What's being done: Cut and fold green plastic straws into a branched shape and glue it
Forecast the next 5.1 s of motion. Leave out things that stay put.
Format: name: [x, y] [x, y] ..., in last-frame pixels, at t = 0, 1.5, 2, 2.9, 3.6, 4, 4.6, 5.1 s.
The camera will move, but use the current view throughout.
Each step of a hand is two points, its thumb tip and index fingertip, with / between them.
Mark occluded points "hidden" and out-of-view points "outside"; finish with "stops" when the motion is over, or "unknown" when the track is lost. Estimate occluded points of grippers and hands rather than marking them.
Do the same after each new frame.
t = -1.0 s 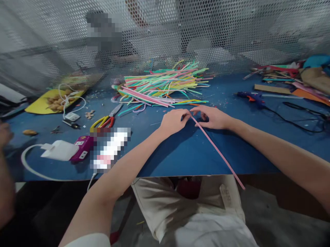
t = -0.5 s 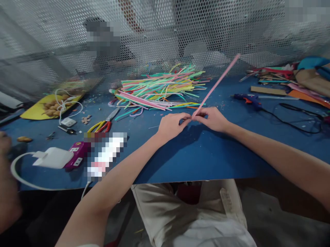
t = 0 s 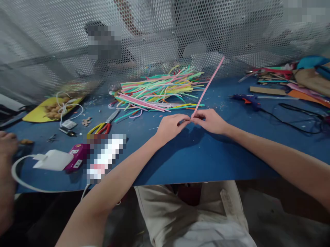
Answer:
pink pipe-cleaner straw: [208, 87] [200, 92] [204, 82] [197, 106] [219, 113] [223, 105] [194, 113] [222, 112]
left hand: [189, 122]/[190, 122] [188, 125]/[186, 124] [185, 120]/[185, 120] [187, 122]/[189, 120] [181, 113]/[184, 112] [185, 119]/[187, 119] [185, 114]/[186, 116] [183, 113]/[183, 113]
right hand: [191, 121]/[192, 123] [189, 124]/[190, 127] [197, 111]/[195, 114] [192, 121]/[189, 121] [192, 120]/[194, 120] [199, 110]/[196, 109] [196, 117]/[193, 117] [193, 120]/[195, 122]

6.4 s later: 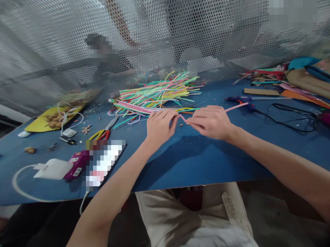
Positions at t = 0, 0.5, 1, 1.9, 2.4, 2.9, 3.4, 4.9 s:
pink pipe-cleaner straw: [212, 115] [211, 112] [205, 123] [210, 108] [208, 110] [208, 114] [212, 110] [211, 109]
left hand: [179, 118]/[177, 118] [184, 125]/[184, 125] [179, 116]/[178, 118] [185, 128]/[187, 128] [183, 121]/[184, 121] [179, 119]/[179, 116] [182, 124]/[182, 125] [177, 115]/[178, 119]
right hand: [190, 123]/[188, 124] [192, 117]/[191, 117] [187, 127]/[186, 127] [192, 118]/[191, 117] [191, 116]/[191, 117] [191, 120]/[191, 120] [194, 118]/[191, 118] [194, 113]/[195, 114]

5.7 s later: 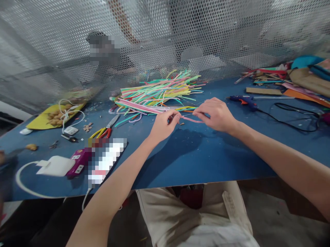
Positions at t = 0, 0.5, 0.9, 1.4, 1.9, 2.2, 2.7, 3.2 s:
pink pipe-cleaner straw: [199, 121] [201, 117] [200, 118] [207, 118] [211, 119] [211, 118] [214, 106] [205, 111]
left hand: [182, 116]/[181, 120] [174, 116]/[172, 120] [176, 117]/[176, 117] [184, 120]/[183, 120] [186, 123]/[185, 121] [185, 123]/[185, 121] [186, 118]/[182, 125] [184, 120]/[185, 119]
right hand: [196, 114]/[194, 117] [218, 91]/[218, 94] [211, 92]/[209, 97] [189, 119]/[187, 120] [189, 122]/[187, 124] [191, 121]/[187, 124] [192, 122]/[186, 121] [192, 118]/[189, 119]

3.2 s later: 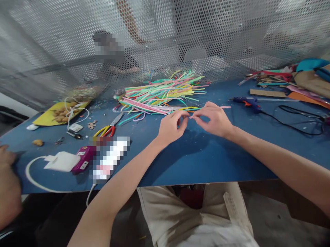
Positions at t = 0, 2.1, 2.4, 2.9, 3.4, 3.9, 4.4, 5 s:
pink pipe-cleaner straw: [208, 111] [205, 122] [205, 126] [230, 98] [225, 93] [219, 110] stops
left hand: [187, 120]/[189, 119] [210, 139]/[210, 140] [192, 121]/[189, 122] [184, 121]/[182, 123] [181, 124]/[178, 124] [196, 127]/[193, 123] [194, 125]/[193, 124] [193, 123]/[191, 123]
right hand: [195, 118]/[193, 120] [185, 146]/[179, 145] [190, 142]/[186, 143] [217, 98]/[209, 88] [225, 94]/[219, 72] [199, 123]/[198, 123] stops

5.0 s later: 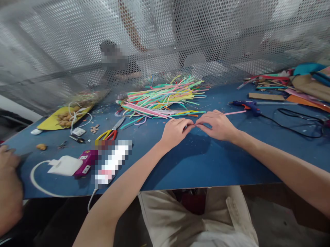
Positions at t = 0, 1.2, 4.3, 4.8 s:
pink pipe-cleaner straw: [220, 115] [219, 114] [109, 121] [109, 121]
blue hot glue gun: [247, 106] [247, 106] [262, 88] hidden
brown cardboard strip: [266, 97] [266, 97] [257, 96] [245, 99]
left hand: [194, 127]/[192, 126] [196, 130]/[194, 130] [187, 128]/[186, 128] [185, 128]/[185, 128]
right hand: [198, 126]/[197, 126] [199, 128]/[197, 129] [254, 100]/[259, 98] unknown

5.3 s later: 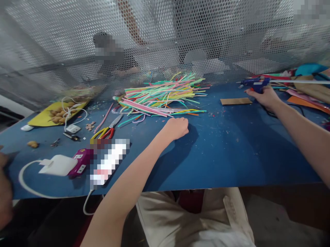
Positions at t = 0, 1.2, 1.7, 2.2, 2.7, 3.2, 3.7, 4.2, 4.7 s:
blue hot glue gun: hidden [239, 107] [229, 121] [223, 126] [221, 126] [219, 126] stops
left hand: [186, 128]/[184, 127] [178, 120]/[178, 124] [191, 138]/[194, 138] [192, 141]/[197, 139] [192, 141]/[197, 141] stops

